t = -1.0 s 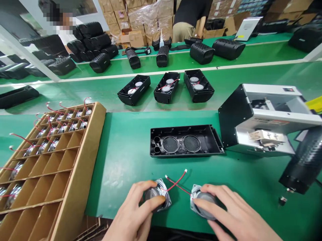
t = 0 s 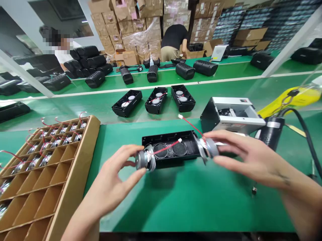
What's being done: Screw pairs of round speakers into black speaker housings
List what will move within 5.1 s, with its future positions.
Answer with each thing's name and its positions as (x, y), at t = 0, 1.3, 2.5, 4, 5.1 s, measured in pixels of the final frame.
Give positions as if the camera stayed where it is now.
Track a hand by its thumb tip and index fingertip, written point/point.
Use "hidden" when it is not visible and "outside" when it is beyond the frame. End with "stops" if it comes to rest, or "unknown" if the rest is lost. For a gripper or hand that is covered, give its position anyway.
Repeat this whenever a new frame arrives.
round silver speaker with red wire: (145, 159) (161, 149) (161, 147) stops
round silver speaker with red wire: (208, 149) (179, 143) stops
left hand: (143, 168)/(147, 152) (155, 155)/(160, 149) (159, 153)/(163, 147) stops
right hand: (208, 150)/(200, 133) (182, 147)/(178, 142) (183, 148)/(181, 143) (183, 150)/(182, 145) (183, 151)/(182, 146)

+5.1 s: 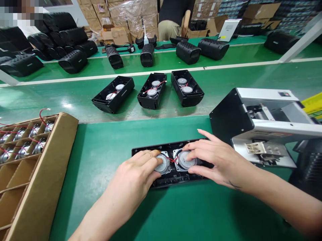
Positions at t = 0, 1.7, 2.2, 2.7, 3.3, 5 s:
round silver speaker with red wire: (161, 163) hidden (204, 198) stops
round silver speaker with red wire: (185, 159) (183, 158) (198, 185) stops
black speaker housing: (173, 164) (167, 161) (171, 170) (174, 178) (178, 189) (187, 190)
black electric screwdriver: (308, 173) (308, 173) (318, 166) (291, 161) (292, 162) (315, 167)
right hand: (191, 169)/(190, 161) (184, 165)/(183, 158) outside outside outside outside

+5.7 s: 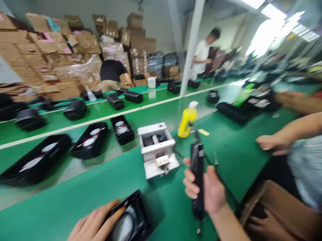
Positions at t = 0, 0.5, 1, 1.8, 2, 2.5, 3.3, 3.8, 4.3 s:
black speaker housing: (113, 229) hidden hidden (127, 233) (128, 233) (130, 234) stops
black electric screwdriver: (197, 178) (182, 169) (206, 167) (173, 137) (172, 138) (165, 167) (151, 157) (148, 156) (137, 173)
right hand: (206, 168)/(186, 163) (194, 171)/(171, 169) (220, 157)/(185, 149) (188, 138)/(157, 134) (189, 141)/(155, 130) (199, 142)/(148, 143) (165, 160)/(145, 186) (158, 157)/(143, 182) (159, 194)/(137, 194)

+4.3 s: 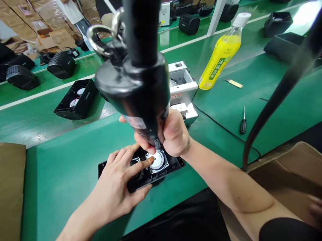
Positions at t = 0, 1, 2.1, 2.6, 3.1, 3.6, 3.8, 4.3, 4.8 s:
black speaker housing: (143, 167) (141, 165) (151, 163) (149, 164) (150, 164) (150, 164) (150, 163) (147, 166) (150, 166)
black electric screwdriver: (141, 100) hidden (110, 97) (118, 103) (115, 106) (120, 114) (118, 114) (154, 79) (201, 31)
left hand: (146, 180)/(154, 160) (138, 182)/(150, 163) (146, 185)/(155, 160) (148, 187)/(155, 159) (149, 187)/(154, 159) (149, 187)/(155, 158) (149, 186)/(155, 159) (142, 192)/(144, 158) (139, 185)/(135, 165)

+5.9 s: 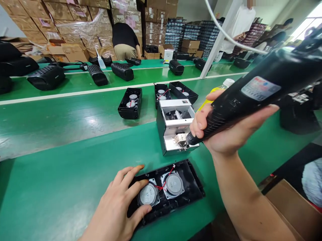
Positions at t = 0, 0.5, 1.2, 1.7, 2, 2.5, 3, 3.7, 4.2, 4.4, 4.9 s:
black electric screwdriver: (247, 94) (245, 105) (176, 128) (162, 128) (159, 135) (159, 144) (262, 115) (247, 101) (182, 135) (146, 154) (132, 155)
left hand: (144, 198)/(147, 183) (147, 206)/(149, 183) (150, 202)/(150, 181) (151, 202)/(150, 180) (150, 202)/(150, 180) (149, 201)/(151, 180) (144, 232)/(146, 192) (146, 217)/(147, 194) (147, 229)/(150, 200) (150, 231)/(151, 199) (151, 230)/(151, 197)
right hand: (275, 78)/(199, 91) (299, 101)/(211, 92) (196, 138)/(143, 133) (179, 134)/(136, 136) (180, 150)/(138, 150) (184, 163)/(140, 160) (215, 93)/(161, 107) (307, 105)/(205, 102) unknown

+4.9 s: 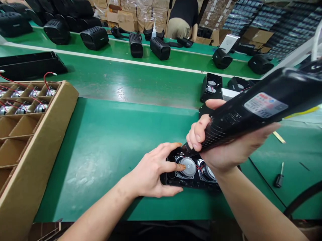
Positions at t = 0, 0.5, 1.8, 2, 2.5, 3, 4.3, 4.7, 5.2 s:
black speaker housing: (196, 170) (197, 171) (186, 165) (186, 164) (183, 161) (185, 164) (186, 163) (187, 164) (183, 163)
black electric screwdriver: (249, 114) (244, 117) hidden outside outside outside (320, 178) outside outside
left hand: (182, 191)/(185, 169) (182, 189)/(186, 168) (160, 176)/(168, 155) (171, 191)/(193, 158) (182, 179)/(194, 161) (184, 181)/(194, 161) (188, 182)/(196, 162) (190, 183)/(196, 162) (185, 185)/(193, 161)
right hand: (302, 127)/(209, 103) (273, 126)/(197, 110) unknown

